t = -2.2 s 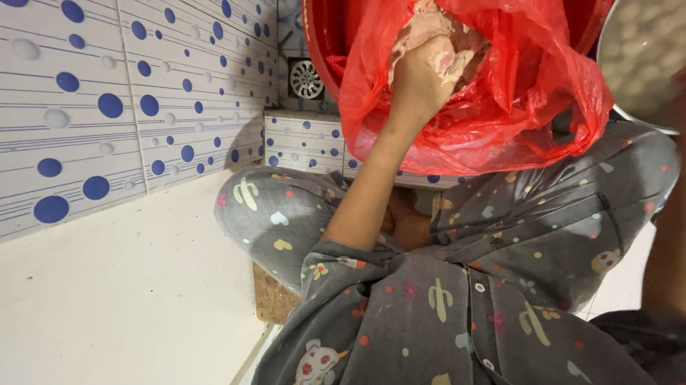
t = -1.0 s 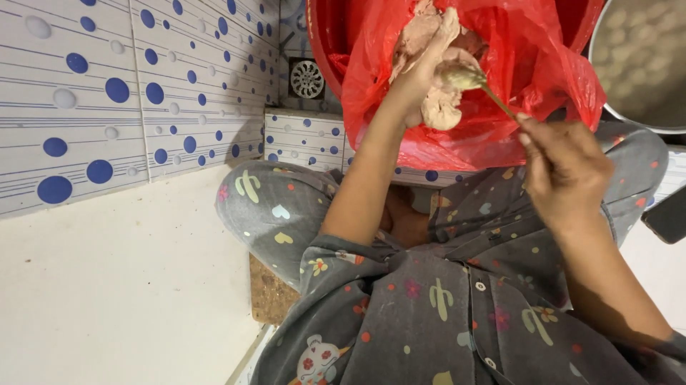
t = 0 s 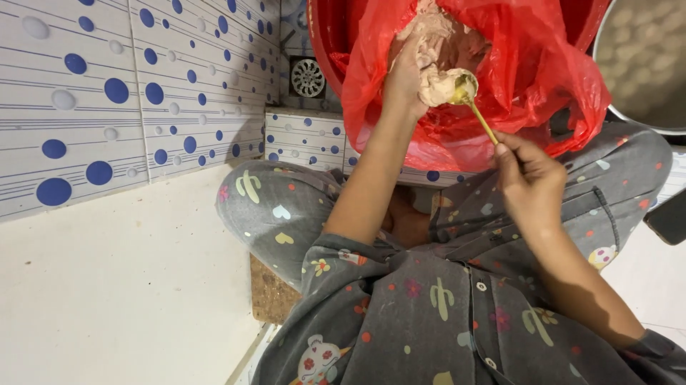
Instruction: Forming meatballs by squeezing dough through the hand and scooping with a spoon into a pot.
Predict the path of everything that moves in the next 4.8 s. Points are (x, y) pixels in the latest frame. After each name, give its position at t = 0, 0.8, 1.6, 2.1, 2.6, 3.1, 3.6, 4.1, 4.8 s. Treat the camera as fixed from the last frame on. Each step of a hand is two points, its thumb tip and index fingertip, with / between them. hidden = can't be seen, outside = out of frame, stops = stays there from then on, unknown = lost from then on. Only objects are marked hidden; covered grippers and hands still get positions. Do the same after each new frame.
gold metal spoon: (476, 110) (465, 113) (568, 54) (685, 60) outside stops
handful of pink meat dough: (437, 73) (440, 66) (440, 62) (437, 51) (459, 55) (457, 50) (468, 53) (456, 53) (462, 52)
left hand: (420, 32)/(433, 35) (441, 34)/(449, 28) (411, 21)/(445, 29) (481, 58)/(461, 52) (460, 26)/(457, 60) (498, 63)/(482, 52) (469, 26)/(481, 65) (494, 63)/(480, 54) (498, 63)/(479, 49)
right hand: (500, 147)/(495, 132) (514, 154)/(504, 136) (600, 109)/(589, 92) (683, 98)/(666, 100) outside stops

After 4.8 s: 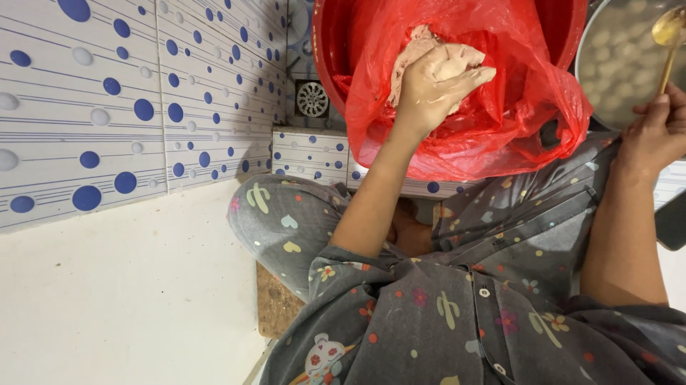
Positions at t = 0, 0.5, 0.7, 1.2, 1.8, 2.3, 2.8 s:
gold metal spoon: (669, 62) (669, 62) (669, 62) (668, 63) (668, 63) (670, 29) (530, 57)
left hand: (483, 77)/(465, 66) (472, 66)/(468, 68) (477, 65)/(473, 69) (479, 79)/(465, 78) (485, 80)/(470, 64) (474, 63)/(462, 73) (486, 80)/(472, 61)
right hand: (668, 96)/(661, 83) (667, 97)/(661, 83) (668, 96)/(661, 84) (668, 97)/(662, 85) (669, 97)/(662, 85) (673, 100)/(658, 113) (573, 101)/(563, 88)

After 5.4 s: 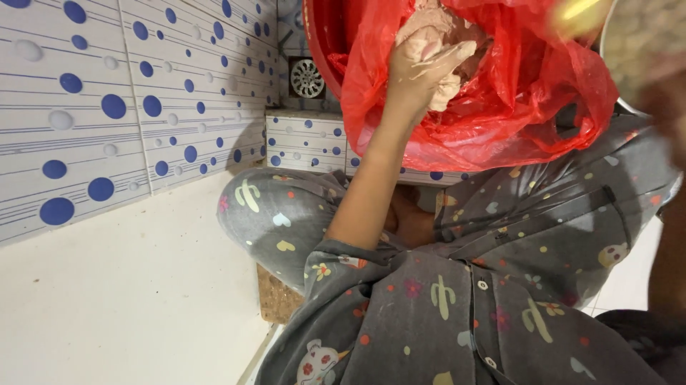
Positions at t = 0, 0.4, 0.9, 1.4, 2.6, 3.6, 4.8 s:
gold metal spoon: (584, 15) (493, 99) (532, 75) hidden outside stops
handful of pink meat dough: (439, 73) (454, 68) (425, 54) (443, 56) (434, 70) (430, 80) (433, 73)
left hand: (470, 51)/(442, 23) (468, 58)/(483, 19) (412, 17)/(425, 31) (482, 59)/(437, 75) (458, 80)/(424, 90) (436, 47)/(423, 96) (470, 97)/(462, 61)
right hand: (629, 81)/(607, 86) (536, 107)/(526, 102) (596, 91)/(576, 86) outside outside outside (676, 69)/(681, 46)

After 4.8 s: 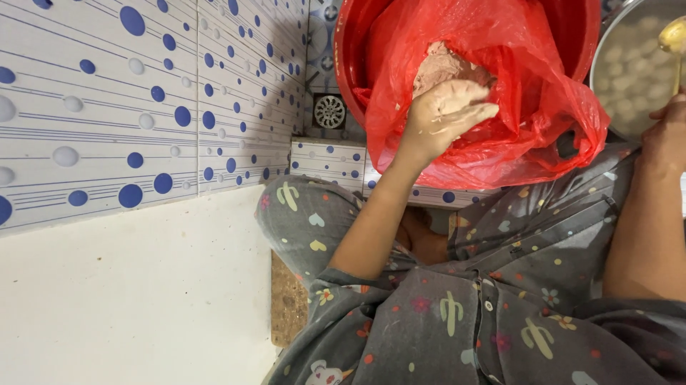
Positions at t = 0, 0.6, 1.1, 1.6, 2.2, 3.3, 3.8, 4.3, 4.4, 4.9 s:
gold metal spoon: (677, 62) hidden hidden (571, 65) (497, 92) (497, 128) (582, 90) (648, 59) (660, 54) (660, 58)
handful of pink meat dough: (454, 101) (445, 110) (449, 108) (441, 110) (444, 114) (438, 118) (440, 114) (437, 105) (437, 103) (454, 99)
round pink meatball: hidden (447, 106) (450, 106) (445, 103) (448, 111) (470, 114) hidden hidden hidden hidden
left hand: (487, 119)/(479, 91) (482, 118)/(473, 116) (486, 121)/(478, 98) (466, 111)/(463, 92) (486, 123)/(477, 102) (454, 117)/(446, 123) (457, 112)/(434, 124) (460, 103)/(435, 117) (464, 102)/(450, 97) (469, 95)/(465, 86)

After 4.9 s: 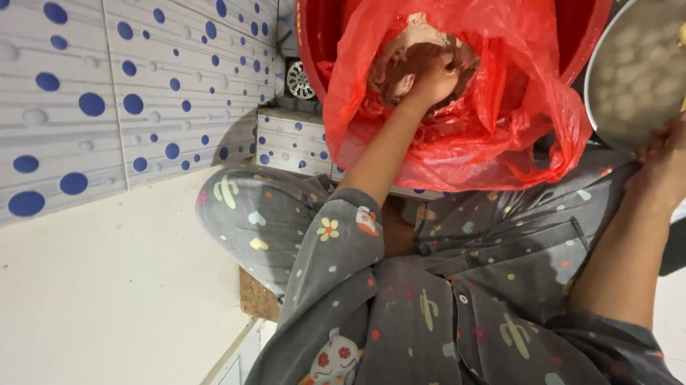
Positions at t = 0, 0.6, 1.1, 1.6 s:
gold metal spoon: (682, 43) hidden hidden outside
handful of pink meat dough: (442, 73) (449, 96) (448, 93) (424, 63)
left hand: (457, 70)/(456, 57) (472, 83)/(472, 87) (466, 79)/(466, 82) (460, 79)/(432, 47)

